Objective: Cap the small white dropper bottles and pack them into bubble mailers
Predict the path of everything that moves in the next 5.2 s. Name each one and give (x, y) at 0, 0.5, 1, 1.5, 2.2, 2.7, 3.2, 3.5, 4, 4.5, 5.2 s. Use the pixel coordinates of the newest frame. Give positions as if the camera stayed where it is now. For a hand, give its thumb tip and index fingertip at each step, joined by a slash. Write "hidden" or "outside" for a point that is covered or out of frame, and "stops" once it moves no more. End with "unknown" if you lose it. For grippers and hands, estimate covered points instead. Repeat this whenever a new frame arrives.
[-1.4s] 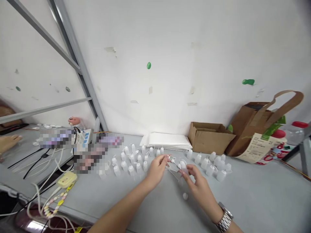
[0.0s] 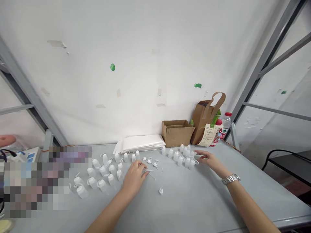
small white dropper bottle: (192, 155) (201, 146) (151, 165) (151, 167) (156, 162) (161, 158) (151, 168) stops
thin white tethered tip cap: hidden hidden hidden (143, 173) (145, 172) (150, 180) stops
left hand: (148, 171)/(148, 170) (144, 165)/(146, 163) (145, 160)/(145, 161) (147, 162)/(145, 161) (148, 163)/(148, 162) (146, 161)/(146, 160) (147, 162)/(148, 161) (148, 163)/(148, 161) (147, 162)/(148, 159) (151, 166)/(151, 161) (151, 164)/(155, 161)
right hand: (199, 158)/(194, 152) (198, 147)/(199, 147) (152, 168)/(151, 167) (152, 170)/(152, 169) (155, 165)/(155, 164) (160, 161)/(159, 159) (151, 172)/(151, 170) (152, 169)/(153, 165) (152, 172)/(153, 170) stops

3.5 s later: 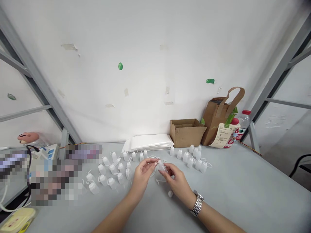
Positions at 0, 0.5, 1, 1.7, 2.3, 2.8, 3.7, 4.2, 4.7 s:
left hand: (157, 164)/(157, 161) (156, 163)/(156, 159) (160, 167)/(160, 161) (159, 165)/(163, 162) (159, 167)/(164, 163) (157, 166)/(164, 163) (157, 165)/(162, 161) (160, 166)/(160, 161) (160, 166)/(164, 160)
right hand: (161, 170)/(161, 166) (160, 173)/(162, 171) (161, 173)/(162, 170) (162, 172)/(161, 168) (161, 172)/(159, 169) (158, 171)/(158, 174) (158, 176)/(158, 179) (158, 174)/(158, 169) (160, 174)/(161, 172)

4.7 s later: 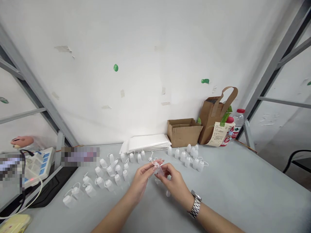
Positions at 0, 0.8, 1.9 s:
small white dropper bottle: (158, 169) (170, 156) (157, 170)
white nozzle screw cap: (168, 194) hidden (154, 166)
thin white tethered tip cap: (153, 157) (170, 147) (148, 166)
left hand: (157, 166)/(161, 161) (168, 183)/(170, 185) (152, 163)/(153, 162)
right hand: (158, 174)/(159, 172) (167, 160)/(167, 157) (159, 177)/(159, 175)

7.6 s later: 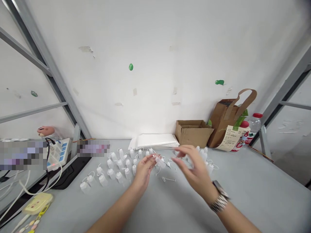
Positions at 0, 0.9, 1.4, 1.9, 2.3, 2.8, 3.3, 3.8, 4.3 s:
small white dropper bottle: (161, 163) (161, 164) (162, 164) (163, 165) (165, 163) (168, 158) (165, 161) stops
white nozzle screw cap: (157, 159) (164, 160) (164, 160) (163, 160) (161, 162) (164, 156) (161, 158) stops
thin white tethered tip cap: (158, 171) (159, 172) (159, 172) (159, 171) (158, 167) (159, 161) (156, 159) stops
left hand: (155, 157)/(155, 155) (160, 159)/(161, 157) (160, 159)/(161, 158) (161, 160)/(162, 158) (163, 165)/(162, 166) (163, 160)/(163, 161) (155, 155)/(155, 151) (154, 155)/(154, 153) (155, 156)/(155, 154)
right hand: (173, 162)/(171, 152) (164, 163)/(163, 170) (166, 161)/(165, 173) (165, 165)/(166, 174) (169, 165)/(167, 162) (172, 161)/(171, 158) (168, 166)/(167, 164) stops

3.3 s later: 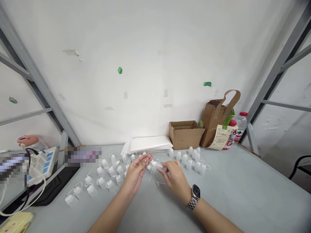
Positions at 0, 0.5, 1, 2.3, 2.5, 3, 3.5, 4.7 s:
small white dropper bottle: (157, 165) (157, 167) (156, 167) (156, 166) (156, 168) (212, 155) (213, 170) (212, 170)
white nozzle screw cap: (153, 162) (152, 163) (152, 165) (151, 166) (152, 168) (214, 152) (214, 165) (214, 166)
thin white tethered tip cap: (148, 164) (148, 163) (148, 164) (149, 167) (150, 169) (219, 153) hidden hidden
thin white tethered tip cap: hidden hidden hidden hidden hidden (152, 174) (152, 173) (153, 168)
left hand: (148, 159)/(147, 155) (146, 159)/(146, 157) (148, 160)/(147, 158) (148, 158)/(151, 158) (152, 162)/(153, 162) (150, 160)/(152, 159) (151, 166)/(153, 164) (155, 163)/(152, 166)
right hand: (161, 170)/(160, 168) (161, 170)/(160, 168) (160, 171)/(160, 169) (160, 170)/(157, 164) (159, 172)/(157, 168) (205, 158)/(210, 162) (218, 173)/(215, 168) (169, 158)/(170, 158)

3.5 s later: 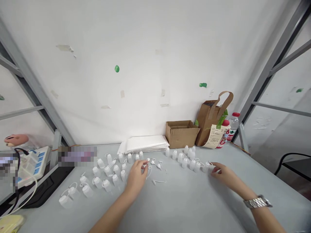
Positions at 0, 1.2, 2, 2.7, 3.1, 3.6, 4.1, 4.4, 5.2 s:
small white dropper bottle: hidden (165, 154) (154, 168) stops
thin white tethered tip cap: (149, 171) (150, 166) (148, 170) (151, 168) (150, 168) (147, 167) (148, 166) (150, 163) (152, 162)
left hand: (148, 164)/(149, 163) (152, 162)/(148, 165) (151, 164)/(152, 162) (152, 165)/(156, 160) (152, 164)/(156, 160) (151, 164)/(158, 165) (152, 164)/(158, 162) (151, 164)/(157, 162) (153, 170)/(160, 165)
right hand: (211, 170)/(209, 165) (166, 157)/(166, 157) (154, 172)/(154, 171) (155, 171)/(155, 172) (156, 172)/(155, 171) (152, 172)/(154, 180) (152, 172)/(153, 176) (152, 173)/(153, 178) (153, 170)/(152, 177)

